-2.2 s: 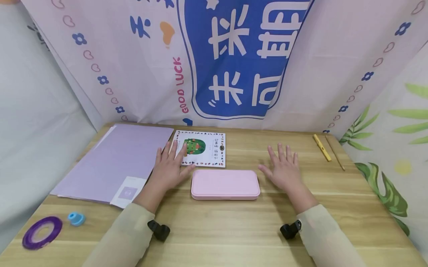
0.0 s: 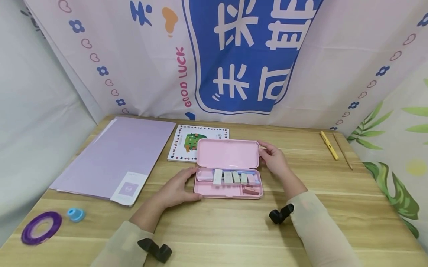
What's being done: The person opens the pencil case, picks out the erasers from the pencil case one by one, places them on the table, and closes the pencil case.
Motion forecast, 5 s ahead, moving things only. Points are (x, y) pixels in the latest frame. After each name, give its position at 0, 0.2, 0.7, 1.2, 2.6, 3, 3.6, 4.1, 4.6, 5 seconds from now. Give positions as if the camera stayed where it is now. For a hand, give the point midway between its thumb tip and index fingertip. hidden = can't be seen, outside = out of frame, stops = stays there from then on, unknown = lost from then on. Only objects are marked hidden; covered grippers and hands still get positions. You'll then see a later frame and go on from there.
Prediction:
salmon pink eraser: (251, 191) (251, 191) (251, 191) (250, 191) (342, 180) stops
pale pink eraser: (252, 178) (252, 178) (252, 178) (252, 178) (252, 178) (252, 178) (252, 178) (252, 178) (254, 177) (271, 173)
right hand: (252, 146) (255, 151) (252, 188) (251, 190) (338, 180) (335, 175) (269, 176) (246, 181) (248, 180) (267, 175)

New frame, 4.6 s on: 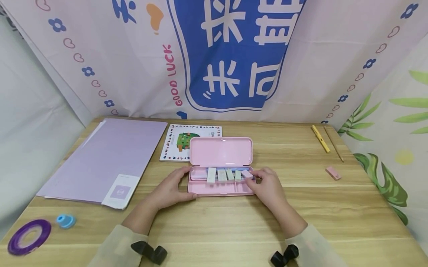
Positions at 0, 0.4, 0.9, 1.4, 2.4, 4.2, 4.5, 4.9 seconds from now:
pale pink eraser: (247, 174) (263, 169) (317, 171) (326, 176) stops
pale green eraser: (238, 175) (238, 175) (238, 175) (238, 175) (238, 175) (240, 174) (261, 170) (308, 172)
right hand: (242, 177) (260, 171) (311, 172) (323, 179) (270, 172) (238, 176) (259, 172) (304, 174)

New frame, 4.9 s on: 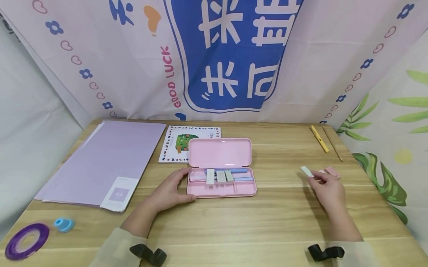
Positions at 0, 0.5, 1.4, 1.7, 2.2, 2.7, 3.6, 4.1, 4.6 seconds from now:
pale green eraser: (307, 172) (317, 178) stops
pale green eraser: (229, 176) (229, 176) (229, 176) (229, 176) (229, 176) (231, 175) (271, 172) (311, 180) (311, 182)
right hand: (303, 174) (315, 181) (271, 172) (241, 175) (223, 179) (228, 178) (268, 174) (306, 181) (307, 184)

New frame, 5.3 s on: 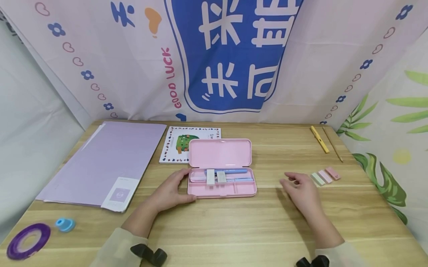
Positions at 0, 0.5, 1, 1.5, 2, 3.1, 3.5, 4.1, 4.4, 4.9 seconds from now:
off-white eraser: (221, 177) (221, 177) (221, 177) (222, 177) (225, 177) (299, 182) stops
right hand: (277, 176) (232, 178) (215, 180) (217, 179) (221, 181) (295, 184) (296, 186) (271, 176) (240, 175) (210, 178)

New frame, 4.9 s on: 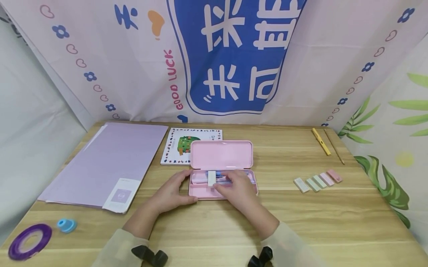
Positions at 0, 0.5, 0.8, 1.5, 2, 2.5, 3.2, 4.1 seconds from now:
long white eraser: (212, 178) (213, 177) (212, 177) (243, 172) (304, 177) (344, 190) stops
right hand: (211, 180) (206, 179) (207, 180) (240, 174) (300, 179) (342, 192) (343, 187) (251, 149)

